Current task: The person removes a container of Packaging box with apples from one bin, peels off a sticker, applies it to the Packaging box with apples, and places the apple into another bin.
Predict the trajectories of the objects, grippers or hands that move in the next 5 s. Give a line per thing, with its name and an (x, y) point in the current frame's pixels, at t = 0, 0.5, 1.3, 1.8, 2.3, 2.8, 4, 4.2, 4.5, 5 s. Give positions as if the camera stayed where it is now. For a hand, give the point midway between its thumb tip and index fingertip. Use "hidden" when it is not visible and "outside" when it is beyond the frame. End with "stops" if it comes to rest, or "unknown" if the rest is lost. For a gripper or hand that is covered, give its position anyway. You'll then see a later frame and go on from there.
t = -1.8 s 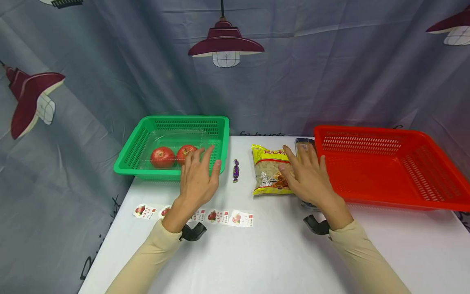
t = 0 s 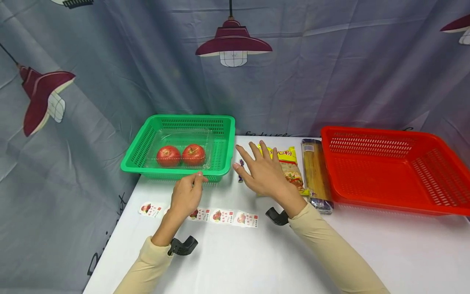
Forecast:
right hand: (240, 155) (233, 157) (223, 158) (213, 154) (204, 150) (200, 144) stops

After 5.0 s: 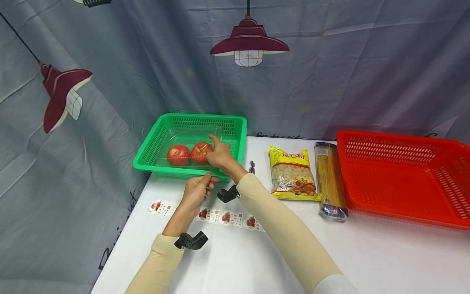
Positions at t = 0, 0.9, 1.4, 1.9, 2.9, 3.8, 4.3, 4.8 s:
clear plastic box with two apples: (189, 146) (190, 142) (193, 141) (194, 139) (220, 143) (248, 162) (267, 178) (280, 194)
right hand: (212, 142) (216, 136) (220, 135) (225, 133) (260, 139) (293, 162) (312, 179) (328, 196)

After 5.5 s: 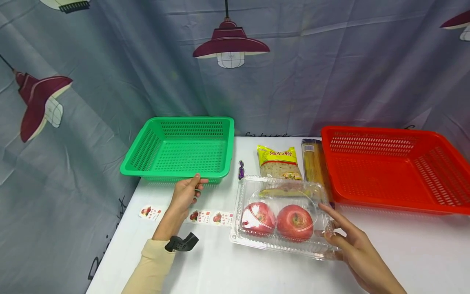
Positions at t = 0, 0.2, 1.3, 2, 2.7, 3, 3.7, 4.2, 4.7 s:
clear plastic box with two apples: (281, 216) (287, 224) (290, 235) stops
strip of fruit stickers: (198, 216) (198, 216) (198, 216) (198, 216) (198, 216) (195, 221) (204, 233) (203, 232) (205, 240)
single fruit label sticker: (150, 213) (150, 213) (150, 213) (150, 213) (150, 213) (148, 212) (173, 193) (175, 198) (177, 202)
left hand: (208, 178) (207, 179) (207, 178) (215, 193) (211, 220) (206, 224) (211, 226) (183, 195) (183, 199)
right hand: (328, 219) (335, 228) (337, 238) stops

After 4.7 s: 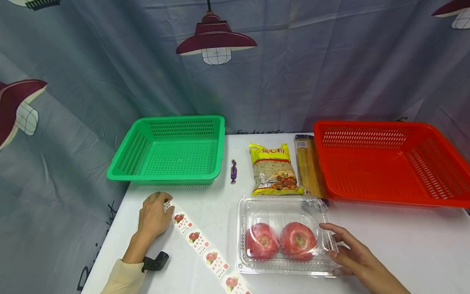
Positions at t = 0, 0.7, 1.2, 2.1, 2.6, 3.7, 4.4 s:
strip of fruit stickers: (198, 243) (203, 248) (210, 239) (227, 244) (226, 250) (221, 234) (185, 230)
single fruit label sticker: (168, 205) (169, 208) (178, 195) (227, 204) (240, 209) (251, 221) (275, 206)
left hand: (174, 202) (173, 197) (180, 187) (230, 198) (241, 206) (190, 184) (131, 207)
right hand: (329, 238) (330, 238) (331, 235) (288, 214) (254, 211) (269, 209) (289, 201)

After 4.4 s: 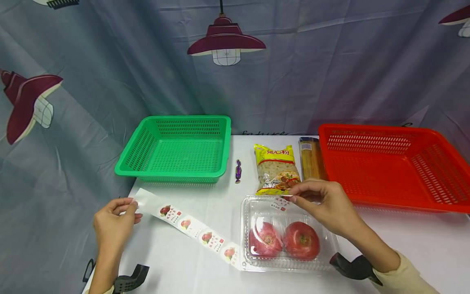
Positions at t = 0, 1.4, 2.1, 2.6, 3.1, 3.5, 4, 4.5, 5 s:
single fruit label sticker: (282, 202) (289, 221) (288, 221) (288, 221) (288, 221) (289, 223) stops
left hand: (138, 202) (127, 221) (155, 207) (239, 226) (254, 229) stops
right hand: (295, 199) (294, 210) (292, 214) (289, 220) (286, 228) (289, 247) (302, 238) (298, 229) (297, 223)

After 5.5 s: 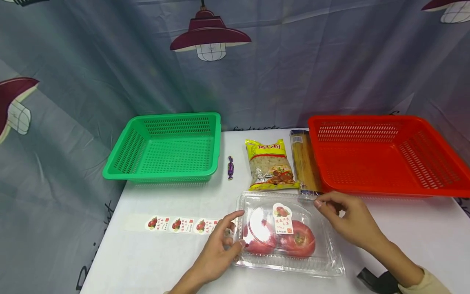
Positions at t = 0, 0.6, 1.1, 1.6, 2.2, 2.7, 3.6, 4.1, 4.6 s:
clear plastic box with two apples: (285, 233) (279, 227) (275, 224) (267, 207) (260, 186) (272, 176) (319, 156) (346, 150) (366, 143)
single fruit label sticker: (283, 219) (276, 214) (273, 209) (262, 193) (255, 173) (267, 163) (312, 142) (339, 135) (359, 128)
left hand: (248, 228) (243, 225) (239, 221) (227, 208) (220, 190) (232, 179) (274, 157) (302, 149) (322, 140)
right hand: (320, 208) (347, 204) (363, 200) (368, 198) stops

